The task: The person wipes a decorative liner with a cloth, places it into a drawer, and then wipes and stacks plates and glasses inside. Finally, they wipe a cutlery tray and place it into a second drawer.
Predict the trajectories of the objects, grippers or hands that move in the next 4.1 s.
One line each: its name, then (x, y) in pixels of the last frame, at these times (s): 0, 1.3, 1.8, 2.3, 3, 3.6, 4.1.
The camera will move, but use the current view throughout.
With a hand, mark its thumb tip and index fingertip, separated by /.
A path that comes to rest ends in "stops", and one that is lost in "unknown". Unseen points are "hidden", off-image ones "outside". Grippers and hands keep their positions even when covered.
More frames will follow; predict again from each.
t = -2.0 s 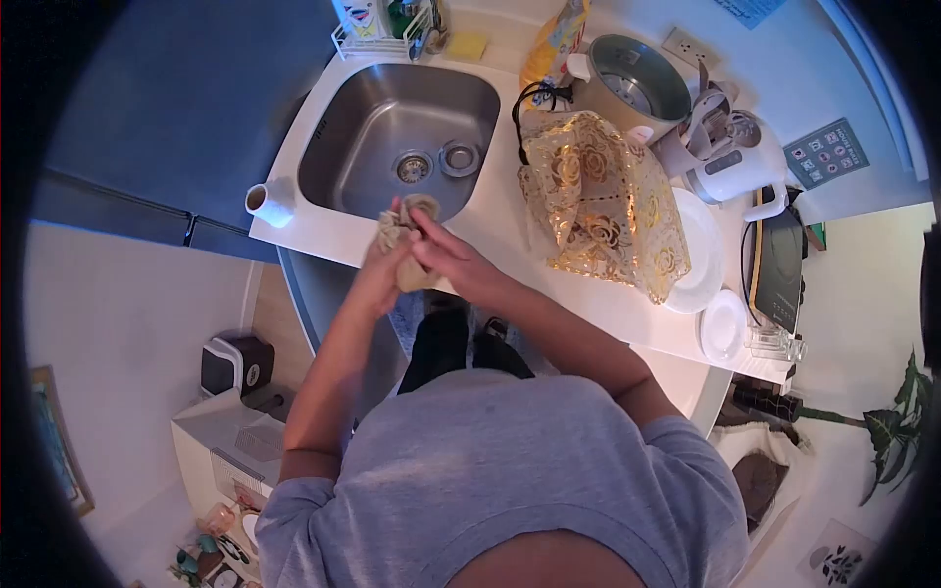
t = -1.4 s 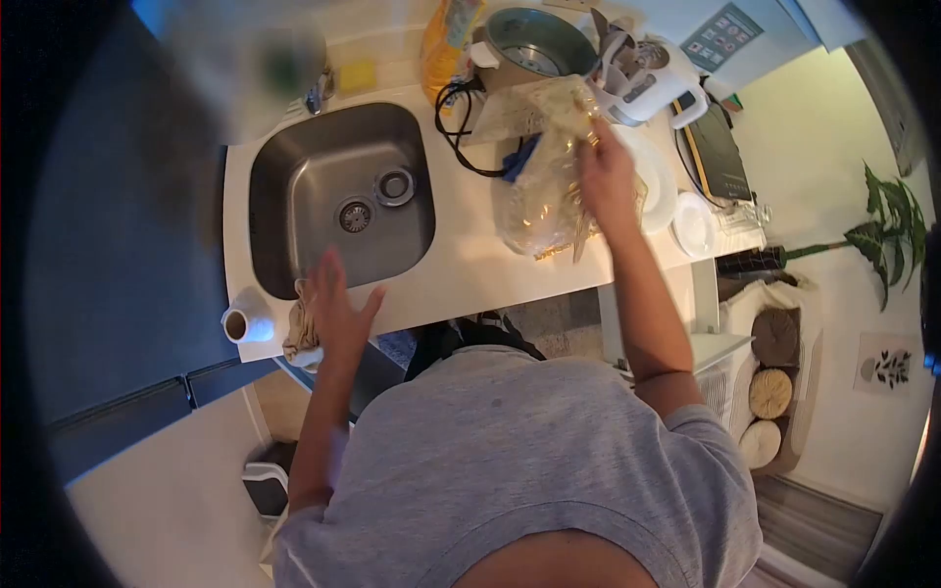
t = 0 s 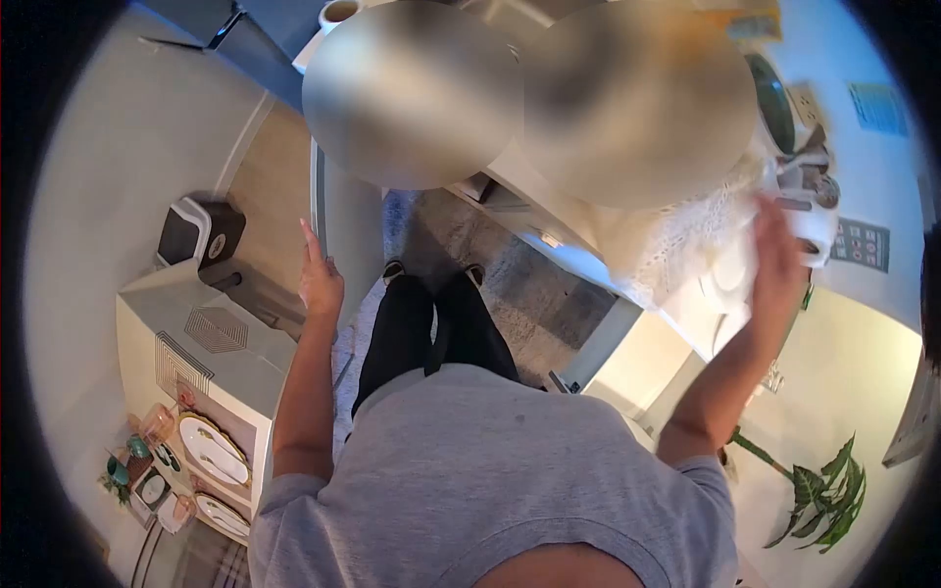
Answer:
gold rose-patterned liner: (684, 235) (684, 235) (684, 235) (669, 211) (569, 194) (583, 184) (597, 202)
beige rag: hidden hidden (395, 161) (441, 99) stops
blue cloth: (733, 131) (733, 131) (733, 131) (733, 131) (733, 131) (811, 239) (580, 191)
left hand: (328, 264)/(301, 223) (311, 255)/(284, 216) (365, 104)/(381, 45) (541, 141)/(550, 89) (410, 137)/(411, 119) (456, 168)/(444, 159) (461, 169)/(460, 171)
right hand: (742, 215)/(748, 186) (369, 183)/(360, 172) (635, 239)/(631, 214) (686, 288)/(701, 297) (712, 269)/(710, 263) (839, 245)/(834, 244) (561, 200)/(571, 168)

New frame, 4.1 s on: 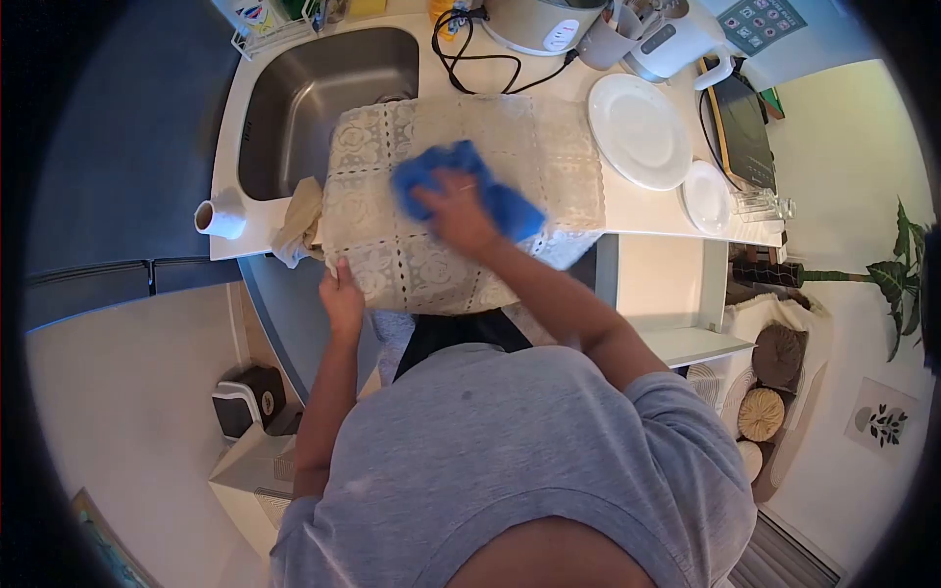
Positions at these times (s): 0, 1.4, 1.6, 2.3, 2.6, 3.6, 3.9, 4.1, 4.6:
gold rose-patterned liner: (459, 198) (469, 210) (462, 216) (516, 127) (500, 150) (509, 138) (487, 150) (486, 171) (459, 206)
blue cloth: (468, 188) (601, 207) (574, 230) (452, 200) (531, 165) (434, 189) (624, 197) (571, 179) (577, 174)
left hand: (345, 258)/(350, 256) (336, 250)/(341, 243) (364, 248)/(369, 237) (389, 220)/(383, 206) (374, 211)/(365, 190) (373, 192)/(344, 161) (362, 222)/(340, 191) (393, 266)/(386, 232) (368, 321)/(358, 292)
right hand: (436, 217)/(420, 190) (603, 190)/(628, 168) (569, 208)/(596, 189) (429, 210)/(419, 167) (525, 162)/(515, 141) (417, 212)/(394, 191) (612, 212)/(611, 182) (561, 190)/(561, 155) (580, 177)/(576, 150)

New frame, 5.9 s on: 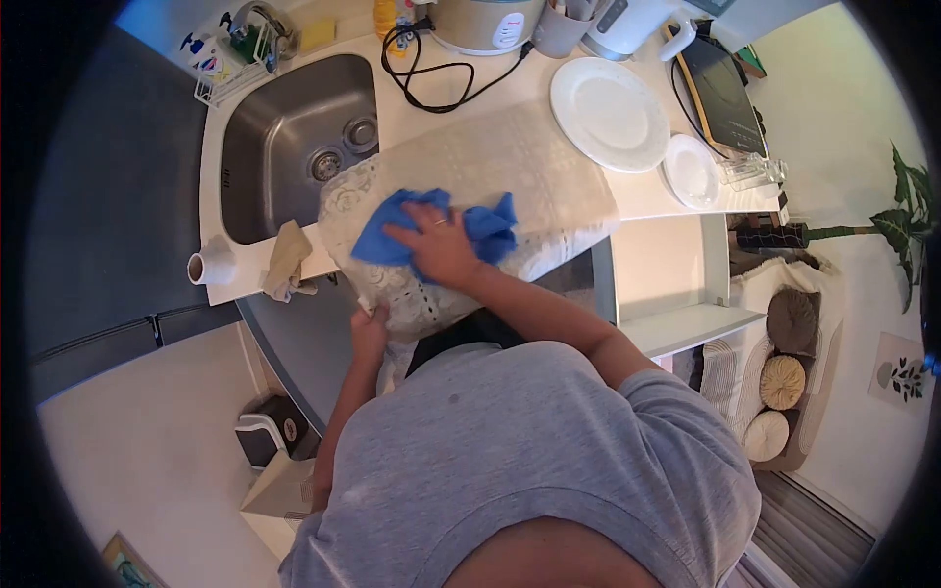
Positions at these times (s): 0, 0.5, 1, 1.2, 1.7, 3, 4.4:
gold rose-patterned liner: (470, 198) (417, 250) (467, 137) (490, 92) (450, 185) (494, 158) (406, 123)
blue cloth: (434, 229) (540, 180) (630, 204) (672, 218) (534, 189) (441, 198) (399, 189)
left hand: (384, 303)/(386, 296) (311, 309)/(312, 282) unknown
right hand: (431, 239)/(405, 215) (543, 172)/(534, 141) unknown

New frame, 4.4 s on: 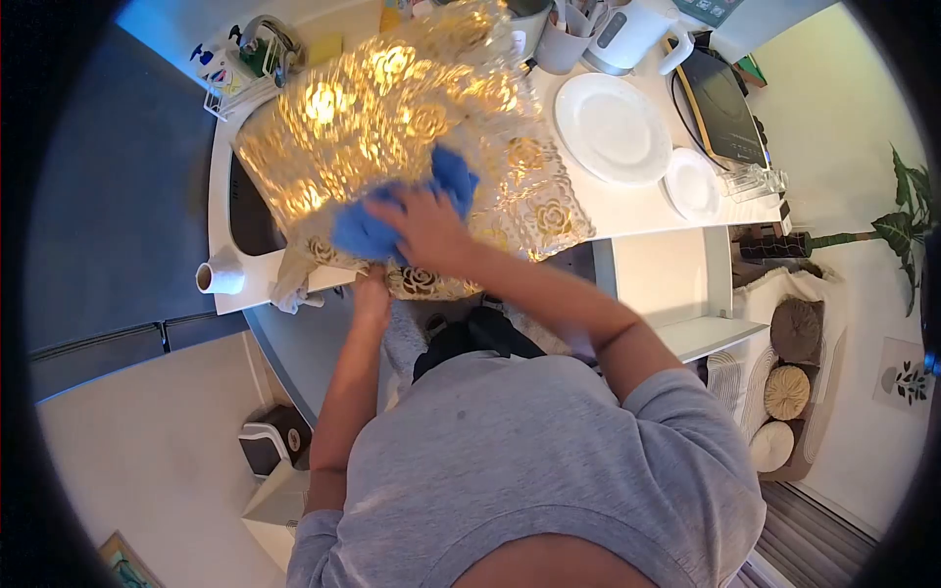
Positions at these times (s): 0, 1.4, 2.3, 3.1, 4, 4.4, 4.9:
gold rose-patterned liner: (412, 140) (450, 248) (427, 448) (699, 340) (708, 274) (677, 279) (645, 278)
blue cloth: (404, 206) (536, 156) (547, 152) stops
left hand: (380, 263)/(378, 252) (375, 339)/(384, 328) (417, 552)/(423, 532) (630, 321)/(636, 320) (670, 256)/(664, 247) (639, 306)/(630, 297) (597, 312)/(588, 293)
right hand: (407, 227)/(379, 197) (530, 157)/(519, 135) (460, 361)/(456, 369) (748, 375)/(738, 361) (751, 254)/(745, 249) (728, 285)/(726, 284) (695, 296)/(695, 294)

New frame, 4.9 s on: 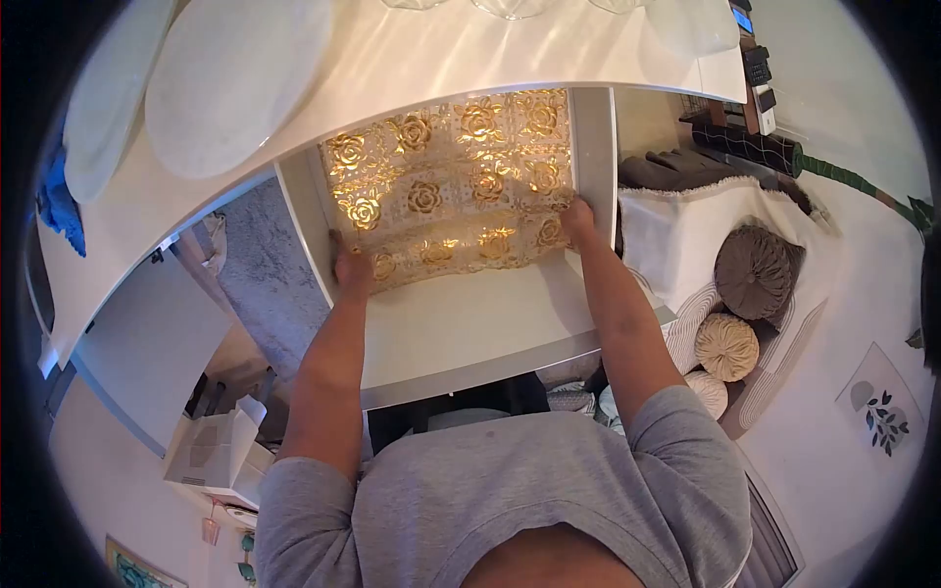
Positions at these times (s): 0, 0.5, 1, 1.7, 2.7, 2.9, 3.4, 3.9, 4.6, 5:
gold rose-patterned liner: (448, 184) (445, 211) (453, 195) (450, 193) (451, 190) (448, 193) (452, 191) (453, 188) (453, 193) (455, 198)
left hand: (362, 248)/(336, 225) (343, 179)/(361, 142) (341, 114)/(358, 85) (370, 268)/(345, 229) (326, 119)/(313, 99) (325, 117)/(313, 97) (367, 271)/(342, 236) (365, 275)/(343, 239) (333, 115)/(323, 108) (316, 116)/(306, 108)
right hand: (562, 209)/(565, 205) (506, 244)/(526, 239) (555, 150)/(565, 150) (563, 206)/(567, 194) (534, 57)/(544, 47) (538, 57)/(548, 47) (565, 203)/(578, 195) (570, 213)/(574, 209) (546, 62)/(556, 59) (557, 66)/(566, 60)

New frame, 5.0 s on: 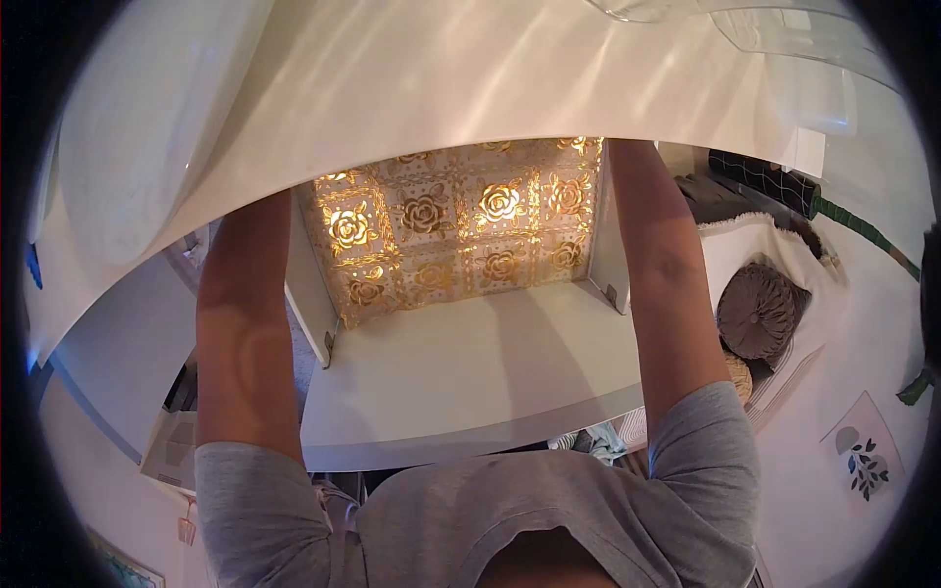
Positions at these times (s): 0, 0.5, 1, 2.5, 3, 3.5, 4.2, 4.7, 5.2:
gold rose-patterned liner: (459, 220) (453, 221) (454, 215) (457, 206) (400, 277) stops
left hand: (303, 114)/(292, 102) (336, 113)/(320, 95) (385, 128)/(367, 95) (389, 310)/(382, 299) (47, 294)/(51, 266) unknown
right hand: (593, 79)/(603, 73) (571, 74)/(585, 60) (496, 94)/(508, 65) (536, 301)/(543, 286) unknown

